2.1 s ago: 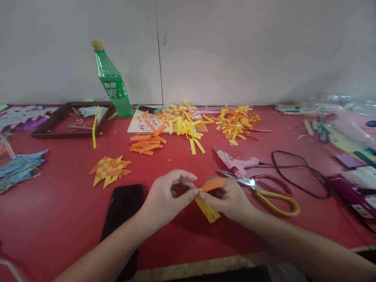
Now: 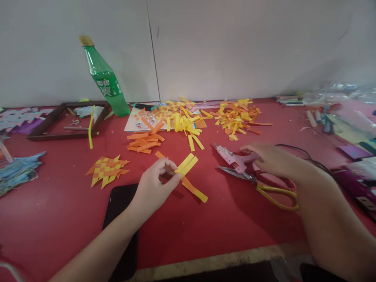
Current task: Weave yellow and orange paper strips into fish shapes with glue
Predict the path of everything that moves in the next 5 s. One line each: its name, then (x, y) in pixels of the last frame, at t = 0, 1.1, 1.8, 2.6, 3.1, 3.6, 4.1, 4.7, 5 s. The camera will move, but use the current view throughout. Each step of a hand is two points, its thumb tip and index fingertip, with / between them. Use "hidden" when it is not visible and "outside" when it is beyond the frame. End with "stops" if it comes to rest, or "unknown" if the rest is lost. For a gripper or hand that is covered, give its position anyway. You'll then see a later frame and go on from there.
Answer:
pink hot glue gun: (236, 161) (223, 185) (222, 185) (223, 186) stops
left hand: (180, 174)/(174, 172) (179, 168)/(171, 158) (181, 171)/(175, 162) stops
right hand: (260, 157)/(242, 153) (223, 184)/(217, 182) (224, 185)/(222, 185) stops

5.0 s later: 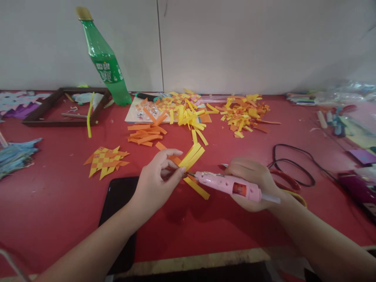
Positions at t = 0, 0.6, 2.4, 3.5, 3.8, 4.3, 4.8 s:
pink hot glue gun: (229, 186) (229, 185) hidden (240, 158) (238, 156) (244, 154) (244, 154)
joined yellow and orange paper strips: (187, 162) (187, 162) (188, 161) (184, 158) (182, 155) (182, 162) (187, 178)
yellow paper strip: (197, 188) (197, 188) (197, 188) (197, 188) (197, 188) (201, 197) (205, 206)
left hand: (183, 168)/(179, 156) (184, 167)/(178, 156) (183, 168)/(180, 157) (180, 166)/(177, 155) (179, 162)/(174, 152) (177, 167)/(173, 161) (182, 181)/(184, 175)

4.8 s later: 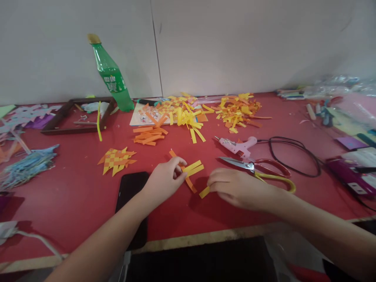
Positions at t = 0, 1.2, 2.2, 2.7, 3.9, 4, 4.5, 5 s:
yellow paper strip: (205, 192) (203, 174) (201, 175) (200, 176) (203, 176) stops
left hand: (185, 173)/(186, 168) (177, 185)/(189, 183) (182, 194)/(195, 187) stops
right hand: (215, 190)/(208, 197) (205, 172)/(201, 175) (197, 177)/(194, 181) stops

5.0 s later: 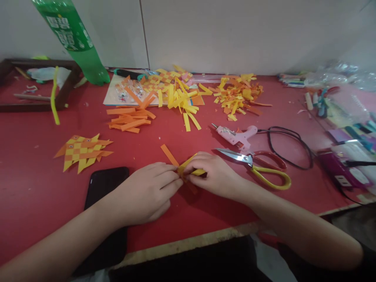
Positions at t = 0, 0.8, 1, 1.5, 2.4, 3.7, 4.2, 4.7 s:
joined yellow and orange paper strips: (183, 169) (186, 169) (186, 169) (187, 167) (187, 169) (183, 176) (184, 173) (188, 185)
left hand: (170, 193)/(183, 182) (170, 196)/(183, 182) (172, 198)/(184, 183) (170, 197)/(185, 182) (171, 195)/(187, 181) (173, 180)/(180, 171) (176, 185)/(179, 176) (173, 178)/(178, 177)
right hand: (189, 175)/(184, 176) (196, 170)/(189, 170) (194, 169)/(190, 170) (207, 161)/(203, 163) (203, 164)/(200, 165) (190, 177)/(180, 170) (189, 176)/(183, 176) (192, 176)/(188, 176)

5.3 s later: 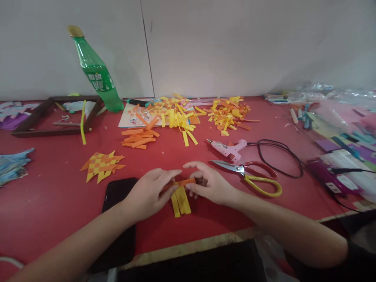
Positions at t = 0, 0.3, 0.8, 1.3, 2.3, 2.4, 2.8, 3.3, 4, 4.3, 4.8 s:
joined yellow and orange paper strips: (180, 194) (184, 190) (185, 190) stops
orange paper strip: hidden hidden hidden hidden (189, 177) (189, 176) (192, 181) (196, 180) (184, 171) (180, 166) (173, 165)
left hand: (175, 185)/(179, 173) (174, 188)/(176, 182) (181, 207)/(180, 194) (158, 159)/(159, 155) (192, 176)/(192, 172) (192, 177)/(190, 174) (193, 182)/(189, 181) (189, 188)/(192, 189) (173, 170)/(169, 169) (163, 166)/(162, 168) (171, 174)/(174, 172)
right hand: (186, 186)/(184, 170) (196, 174)/(193, 168) (190, 192)/(185, 186) (190, 191)/(186, 184) (192, 185)/(191, 169) (194, 180)/(193, 171) (196, 187)/(199, 180) (198, 181)/(195, 175) (201, 166)/(199, 162) (202, 166)/(200, 163) (190, 180)/(188, 176)

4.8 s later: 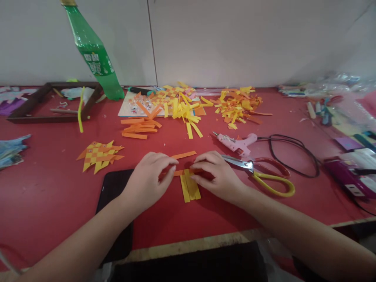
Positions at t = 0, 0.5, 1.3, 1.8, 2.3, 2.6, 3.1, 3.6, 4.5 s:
joined yellow and orange paper strips: (189, 182) (189, 192) (189, 176) (191, 187) (195, 190) (196, 189) (191, 187) (190, 193) (191, 195)
left hand: (173, 167)/(176, 165) (183, 189)/(181, 180) (184, 172)/(178, 168) (192, 189)/(189, 184) (188, 183)/(190, 184) (192, 186)/(191, 185) (192, 182)/(187, 171) (188, 181)/(192, 166) (193, 196)/(197, 165)
right hand: (192, 175)/(191, 171) (194, 185)/(189, 178) (193, 179)/(198, 183) (191, 190)/(203, 192) (200, 212)/(211, 195) (196, 210)/(207, 197) (194, 184)/(196, 164) (194, 185)/(191, 185) (194, 191)/(195, 179)

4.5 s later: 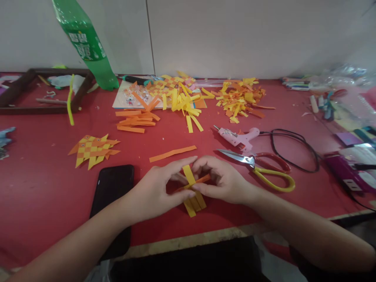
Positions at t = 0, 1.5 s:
joined yellow and orange paper strips: (192, 193) (187, 165)
left hand: (193, 192)/(197, 161) (186, 168)/(175, 148)
right hand: (194, 187)/(195, 176) (200, 159)/(203, 147)

